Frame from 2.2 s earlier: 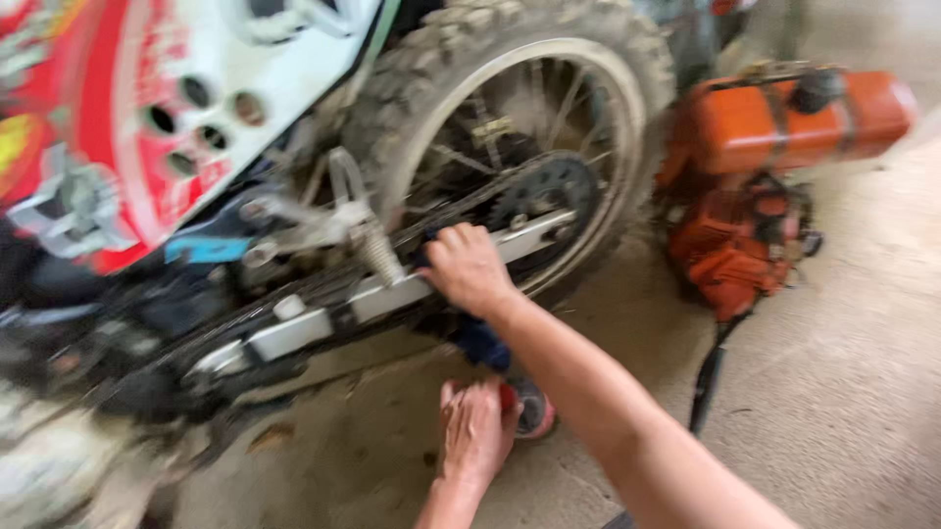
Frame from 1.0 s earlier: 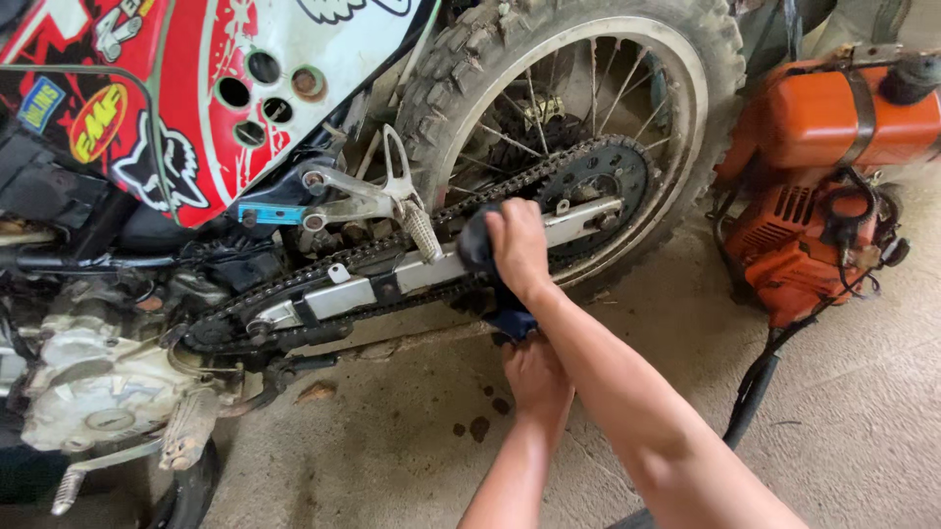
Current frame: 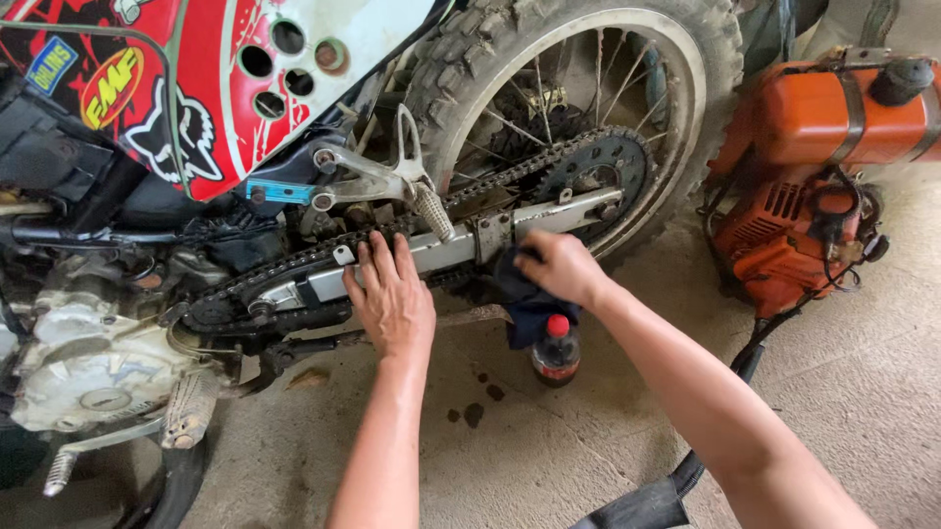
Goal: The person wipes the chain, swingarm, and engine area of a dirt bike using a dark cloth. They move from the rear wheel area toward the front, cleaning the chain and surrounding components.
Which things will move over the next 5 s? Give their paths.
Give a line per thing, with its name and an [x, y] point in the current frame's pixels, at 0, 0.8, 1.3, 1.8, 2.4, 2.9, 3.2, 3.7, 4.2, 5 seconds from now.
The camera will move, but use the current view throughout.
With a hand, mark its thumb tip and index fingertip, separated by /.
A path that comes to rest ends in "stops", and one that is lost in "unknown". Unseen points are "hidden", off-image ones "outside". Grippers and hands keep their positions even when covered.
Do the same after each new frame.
dark blue cloth: [522, 291] [502, 266] [486, 254] [493, 272] [504, 270] [488, 235] [490, 237] [485, 241] [500, 246] [525, 254]
right hand: [520, 265]/[522, 250] [499, 244]/[510, 232] [486, 235]/[495, 224] [492, 255]/[492, 244] [505, 239]/[508, 231] [465, 234]/[476, 208] [480, 192]/[490, 197] [470, 207]/[483, 204] [465, 217]/[482, 213] [454, 241]/[449, 224]

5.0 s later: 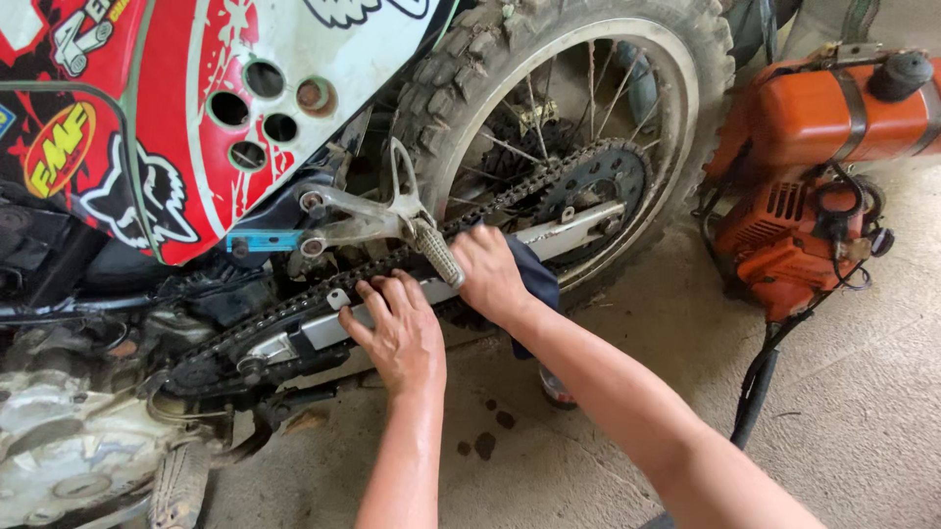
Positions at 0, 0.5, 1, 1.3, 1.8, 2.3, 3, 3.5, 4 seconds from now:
dark blue cloth: [529, 279] [490, 264] [514, 300] [593, 233] [576, 224] [577, 242] [561, 267] [645, 266] [617, 252]
left hand: [406, 307]/[392, 269] [410, 298]/[396, 268] [408, 314]/[397, 266] [404, 300]/[391, 265] [397, 312]/[387, 267] [400, 308]/[388, 267] [399, 304]/[388, 266] [497, 249]/[488, 230] [484, 246]/[482, 242]
right hand: [453, 269]/[448, 253] [495, 197]/[504, 201] [504, 241]/[514, 228] [623, 195]/[628, 190] [572, 185]/[573, 185] [568, 202]/[585, 200] [545, 255]/[555, 240] [593, 216]/[599, 195] [578, 220]/[577, 204]

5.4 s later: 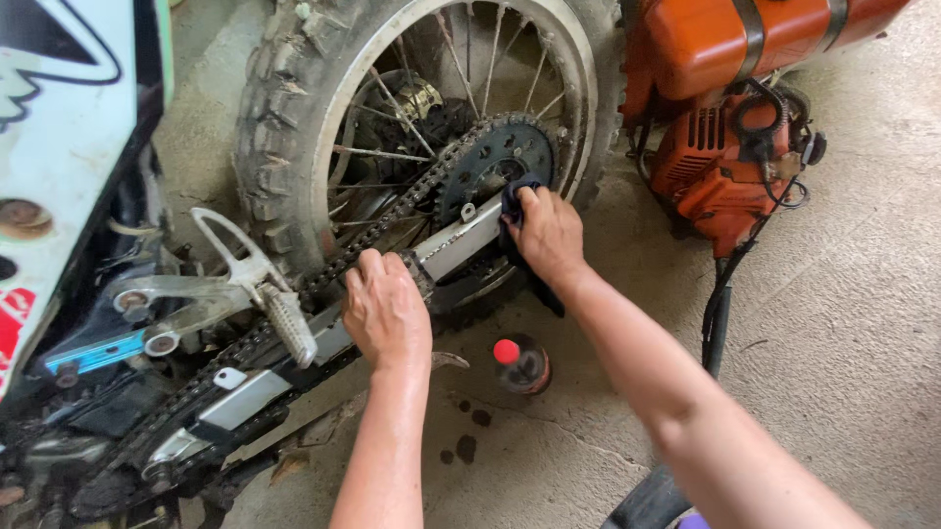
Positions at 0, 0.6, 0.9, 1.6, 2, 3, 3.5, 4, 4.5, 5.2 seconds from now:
dark blue cloth: [522, 235] [519, 258] [523, 222] [498, 197] [530, 229] [467, 269] [512, 287] [460, 286] [440, 300] [439, 327]
left hand: [391, 272]/[389, 274] [384, 275]/[386, 276] [390, 278]/[389, 280] [394, 277]/[391, 272] [391, 282]/[391, 279] [399, 282]/[399, 285] [400, 288]/[400, 278] [400, 290]/[402, 285] [393, 289]/[400, 274] [378, 300]/[393, 270]
right hand: [508, 222]/[522, 195] [552, 200]/[557, 207] [520, 229]/[532, 204] [504, 190]/[518, 180] [533, 164]/[543, 166] [441, 267]/[444, 254] [447, 283]/[449, 266] [466, 297]/[467, 278] [442, 306]/[439, 292] [438, 317]/[441, 301]

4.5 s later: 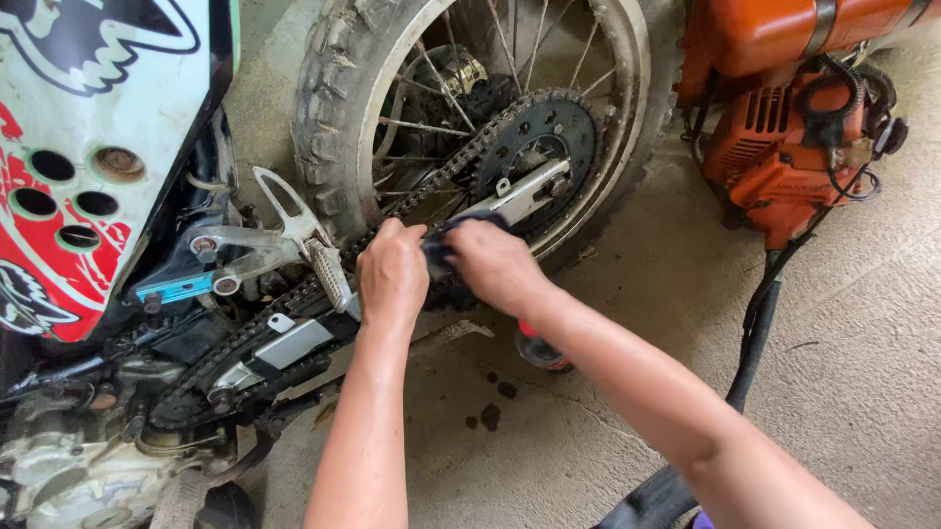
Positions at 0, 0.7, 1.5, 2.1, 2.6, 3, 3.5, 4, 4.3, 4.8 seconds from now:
dark blue cloth: [456, 253] [454, 279] [460, 257] [447, 253] [451, 262] [527, 225] [509, 231] [504, 238] [476, 228] [539, 209]
left hand: [412, 239]/[419, 226] [397, 249]/[413, 221] [389, 256]/[403, 215] [392, 255]/[405, 218] [406, 257]/[409, 231] [399, 254]/[405, 231] [399, 249]/[407, 227] [407, 247]/[408, 225] stops
right hand: [458, 259]/[455, 245] [454, 269]/[457, 254] [425, 250]/[431, 238] [422, 268]/[434, 258] [463, 257]/[462, 250] [527, 216]/[532, 206] [516, 203]/[526, 208] [469, 228]/[471, 222] [463, 234]/[466, 225] [541, 200]/[550, 180]

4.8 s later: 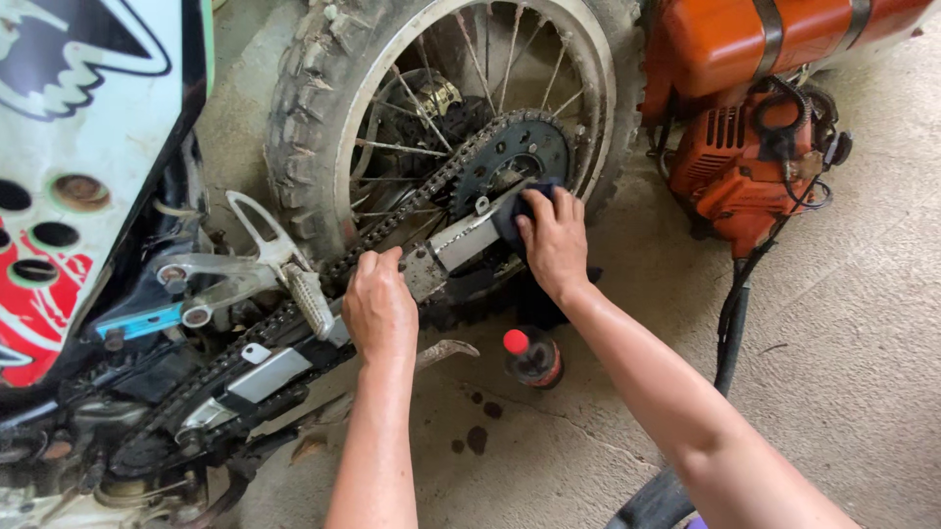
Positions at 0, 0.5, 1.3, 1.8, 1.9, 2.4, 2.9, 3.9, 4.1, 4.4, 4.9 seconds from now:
dark blue cloth: [526, 228] [529, 231] [534, 238] [523, 219] [524, 217] [537, 225] [529, 236] [567, 236] [582, 225] [541, 217] [537, 226]
right hand: [528, 219]/[536, 198] [557, 169]/[562, 175] [566, 170]/[564, 175] [532, 193]/[556, 183] [533, 194]/[557, 187] [531, 201]/[544, 189] [524, 193]/[541, 179] [584, 188]/[606, 189] [580, 189]/[595, 182] [522, 204]/[538, 181] [531, 196]/[547, 180]

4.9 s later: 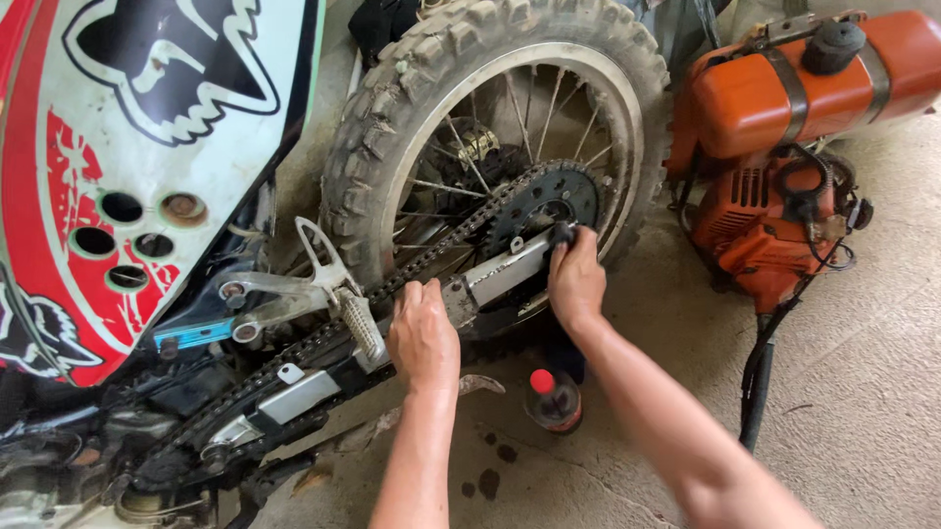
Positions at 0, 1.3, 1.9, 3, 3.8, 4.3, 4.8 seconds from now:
dark blue cloth: [562, 272] [561, 290] [553, 287] [589, 287] [502, 317] [485, 305] [440, 357]
left hand: [427, 303]/[430, 281] [430, 306]/[430, 292] [437, 293]/[445, 292] [442, 292]/[448, 289] [491, 299]/[472, 280] [451, 293]/[444, 283] [430, 346]/[448, 360]
right hand: [559, 243]/[574, 229] [556, 256]/[566, 233] [574, 231]/[597, 219] [618, 237]/[622, 237] [489, 271]/[480, 254] [518, 325]/[513, 315] [412, 346]/[404, 323]

